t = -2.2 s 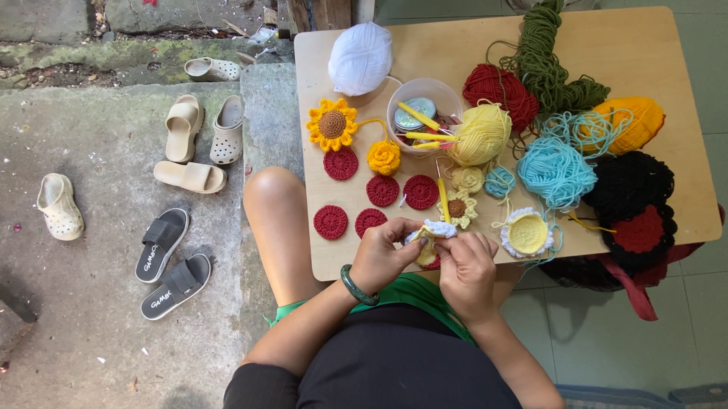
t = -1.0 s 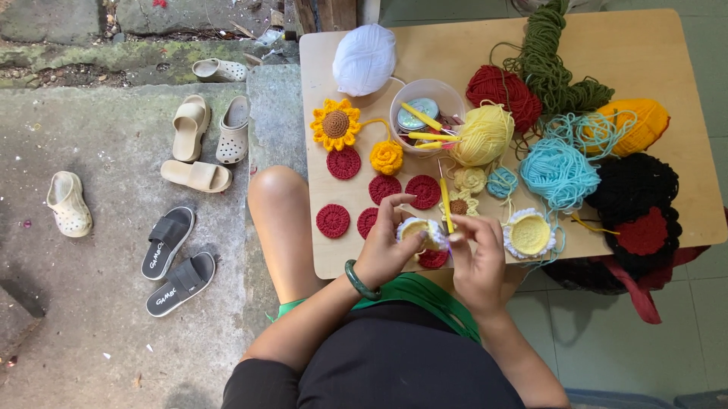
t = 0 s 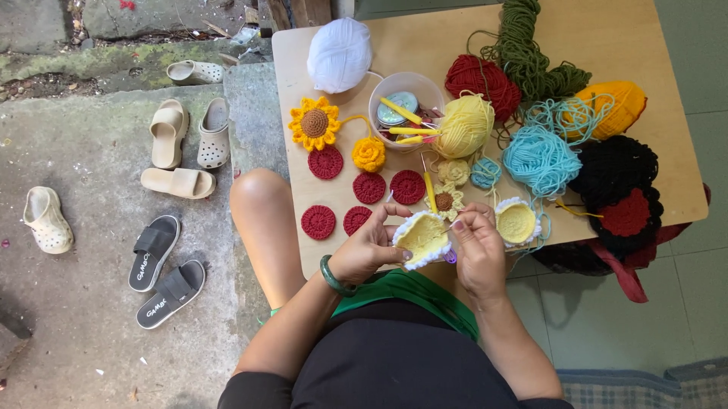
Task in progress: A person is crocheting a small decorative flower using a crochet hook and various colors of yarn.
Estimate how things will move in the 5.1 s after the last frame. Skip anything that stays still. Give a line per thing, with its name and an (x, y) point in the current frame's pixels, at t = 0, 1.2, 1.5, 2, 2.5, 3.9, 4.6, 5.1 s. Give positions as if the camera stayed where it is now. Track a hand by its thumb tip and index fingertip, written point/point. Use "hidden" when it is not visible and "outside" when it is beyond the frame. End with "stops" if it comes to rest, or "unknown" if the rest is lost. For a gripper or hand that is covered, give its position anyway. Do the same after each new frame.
yellow crochet flower with white edging: (423, 239) (410, 247) (413, 250) (396, 229) (391, 228) (405, 228) (415, 233) (415, 232)
purple thread snips: (450, 254) (450, 254) (450, 254) (450, 254) (441, 238) (417, 239) (423, 235) (423, 236)
left hand: (413, 258)/(409, 213) (416, 255)/(409, 221) (421, 258)/(415, 222) (403, 235)/(392, 199) (388, 228)/(372, 190) (397, 202)/(398, 201) (402, 205)/(406, 209) (404, 208)/(409, 213)
right hand: (459, 219)/(456, 229) (451, 226)/(442, 220) (443, 221)/(441, 232) (459, 188)/(454, 194) (434, 260)/(443, 237) (424, 250)/(412, 227) (424, 243)/(425, 224) (425, 241)/(426, 224)

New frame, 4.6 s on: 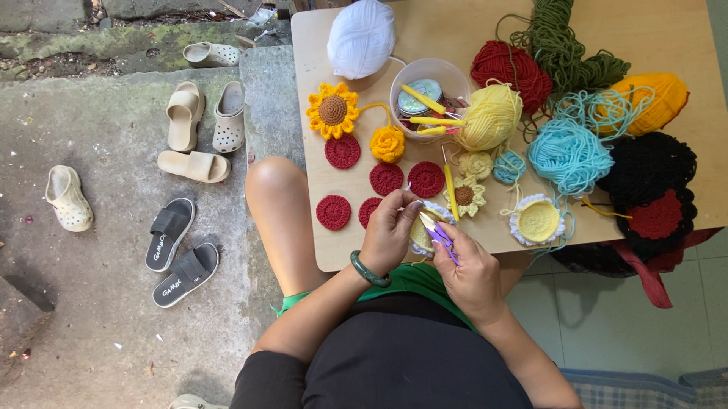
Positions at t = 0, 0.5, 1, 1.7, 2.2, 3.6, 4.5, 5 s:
yellow crochet flower with white edging: (429, 229) (429, 229) (429, 229) (430, 232) (426, 231) (442, 225) (403, 196) (408, 193)
purple thread snips: (438, 234) (438, 235) (437, 234) (438, 236) (437, 235) (492, 237) (458, 215) (420, 243)
left hand: (416, 201)/(420, 204) (419, 203)/(423, 209) (415, 206)/(420, 213) (411, 206)/(418, 216) (403, 202)/(411, 208) (431, 233)/(447, 202) (391, 234)/(392, 175) (386, 243)/(386, 179)
right hand: (438, 241)/(439, 221) (439, 239)/(441, 222) (437, 241)/(441, 223) (436, 243)/(439, 225) (436, 242)/(438, 224) (453, 221)/(481, 236) (443, 222)/(465, 225) (466, 229)/(459, 220)

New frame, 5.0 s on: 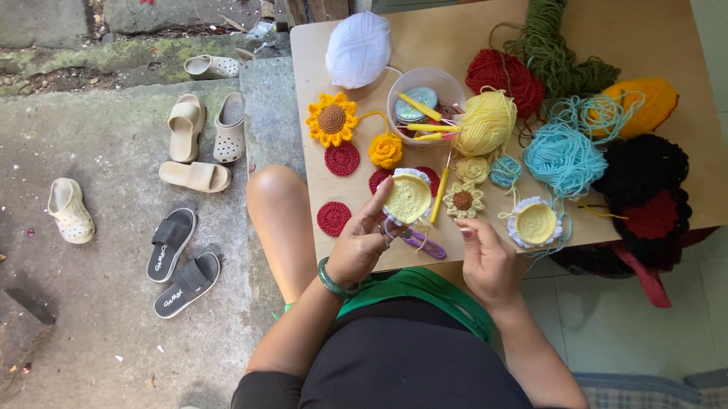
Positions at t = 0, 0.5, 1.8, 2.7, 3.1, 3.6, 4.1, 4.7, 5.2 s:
yellow crochet flower with white edging: (407, 197) (410, 197) (386, 194) (421, 249) (415, 279) (425, 232) (411, 247) (408, 241) (409, 238)
left hand: (387, 245)/(385, 183) (395, 227)/(405, 187) (379, 244)/(378, 190) (432, 254)/(418, 246) (434, 253)/(433, 254) (439, 249)/(435, 228) (430, 235)/(431, 227) (415, 221)/(419, 217) (412, 216)/(418, 218)
right hand: (465, 231)/(458, 222) (476, 247)/(466, 234) (455, 232)/(447, 233) (436, 230)/(441, 229) (440, 230)/(440, 233) (441, 230)/(443, 243) (448, 226)/(443, 237) (458, 224)/(459, 223) (429, 227)/(431, 228)

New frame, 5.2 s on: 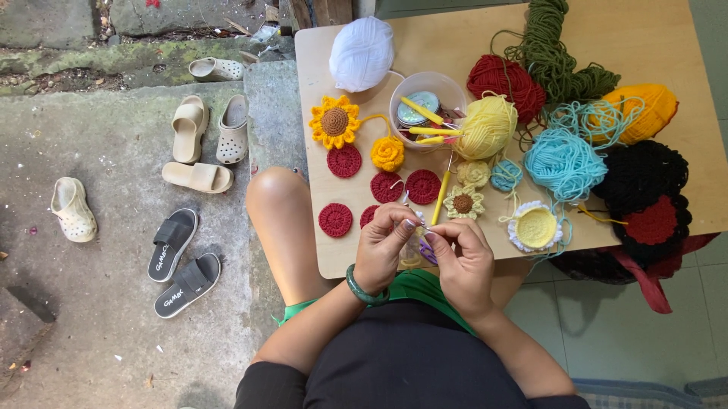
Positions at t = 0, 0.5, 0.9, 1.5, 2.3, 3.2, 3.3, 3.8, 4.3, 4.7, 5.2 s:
thin metal yarn needle: (425, 227) (422, 230) (417, 232) (414, 234) (411, 236) hidden hidden hidden hidden hidden hidden
left hand: (415, 218)/(421, 220) (406, 215)/(413, 220) (408, 219)/(416, 224) (406, 222)/(414, 226) (407, 228)/(414, 230) (407, 224)/(412, 215) (407, 226)/(411, 218) (408, 226)/(410, 220) (404, 227)/(406, 225) (399, 223)/(399, 223) (417, 230)/(417, 230)
right hand: (432, 230)/(433, 230) (427, 238)/(428, 233) (425, 241)/(425, 234) (424, 238)/(420, 236) (422, 241)/(417, 241) (420, 227)/(417, 227) (418, 228)/(417, 228) (417, 229)/(416, 229) (412, 232)/(410, 232) (427, 228)/(426, 229) (427, 229)/(428, 227)

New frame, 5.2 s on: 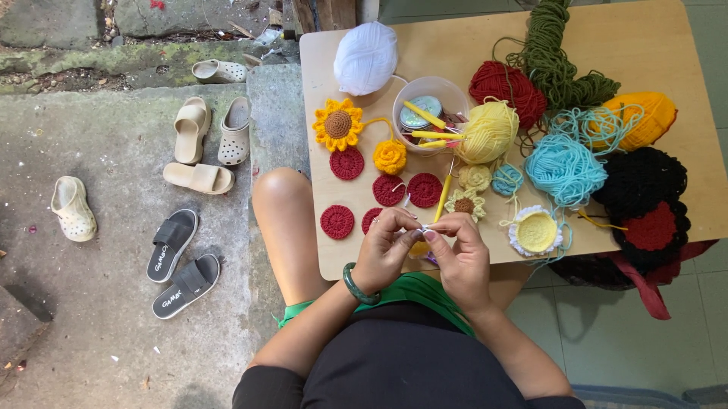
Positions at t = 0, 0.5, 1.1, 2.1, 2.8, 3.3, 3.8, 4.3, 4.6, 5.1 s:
yellow crochet flower with white edging: (417, 242) (423, 230) (433, 235) (421, 274) (418, 277) (409, 281) (408, 279) (416, 280) stops
thin metal yarn needle: hidden hidden hidden (431, 244) (419, 245) (413, 249) (489, 230) (489, 214) (494, 210) (489, 219)
left hand: (419, 231)/(419, 231) (431, 238)/(433, 238) (442, 240)/(443, 221) (428, 253)/(424, 250) (428, 261)/(408, 242) (419, 267)/(402, 238) (417, 266)/(402, 237) (425, 265)/(412, 241) stops
right hand: (428, 230)/(429, 229) (437, 221)/(438, 218) (458, 224)/(463, 211) (449, 249)/(440, 243) (457, 254)/(432, 248) (451, 253)/(425, 247) (459, 244)/(458, 241) (467, 231)/(467, 226) (469, 229)/(468, 224) (476, 228)/(473, 225)

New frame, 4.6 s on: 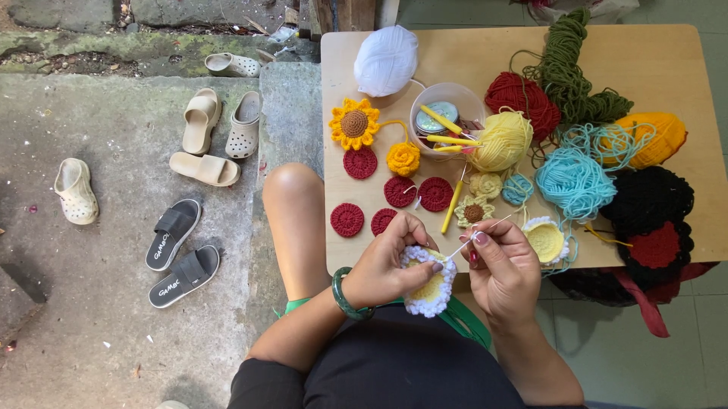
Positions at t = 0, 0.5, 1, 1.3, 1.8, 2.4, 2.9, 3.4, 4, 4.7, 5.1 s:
yellow crochet flower with white edging: (425, 281) (426, 281) (424, 276) (419, 270) (415, 270) (411, 277) (421, 277) stops
thin metal yarn needle: (506, 218) (501, 226) (500, 230) (476, 235) (433, 245) (421, 247) hidden hidden hidden hidden hidden
left hand: (435, 268)/(424, 242) (434, 267)/(423, 242) (431, 264)/(418, 240) (423, 258)/(411, 236) (422, 258)/(408, 235) (419, 263)/(408, 243) (426, 265)/(421, 256) (415, 259)/(421, 271) (417, 268)/(424, 259) (420, 275)/(432, 272) (415, 273)/(436, 270)
right hand: (480, 235)/(479, 230) (487, 234)/(485, 231) (483, 237)/(482, 231) (471, 246)/(468, 237) (458, 257)/(439, 249) (458, 264)/(437, 249) (472, 260)/(446, 250) (465, 265)/(448, 254) (469, 269)/(447, 260) stops

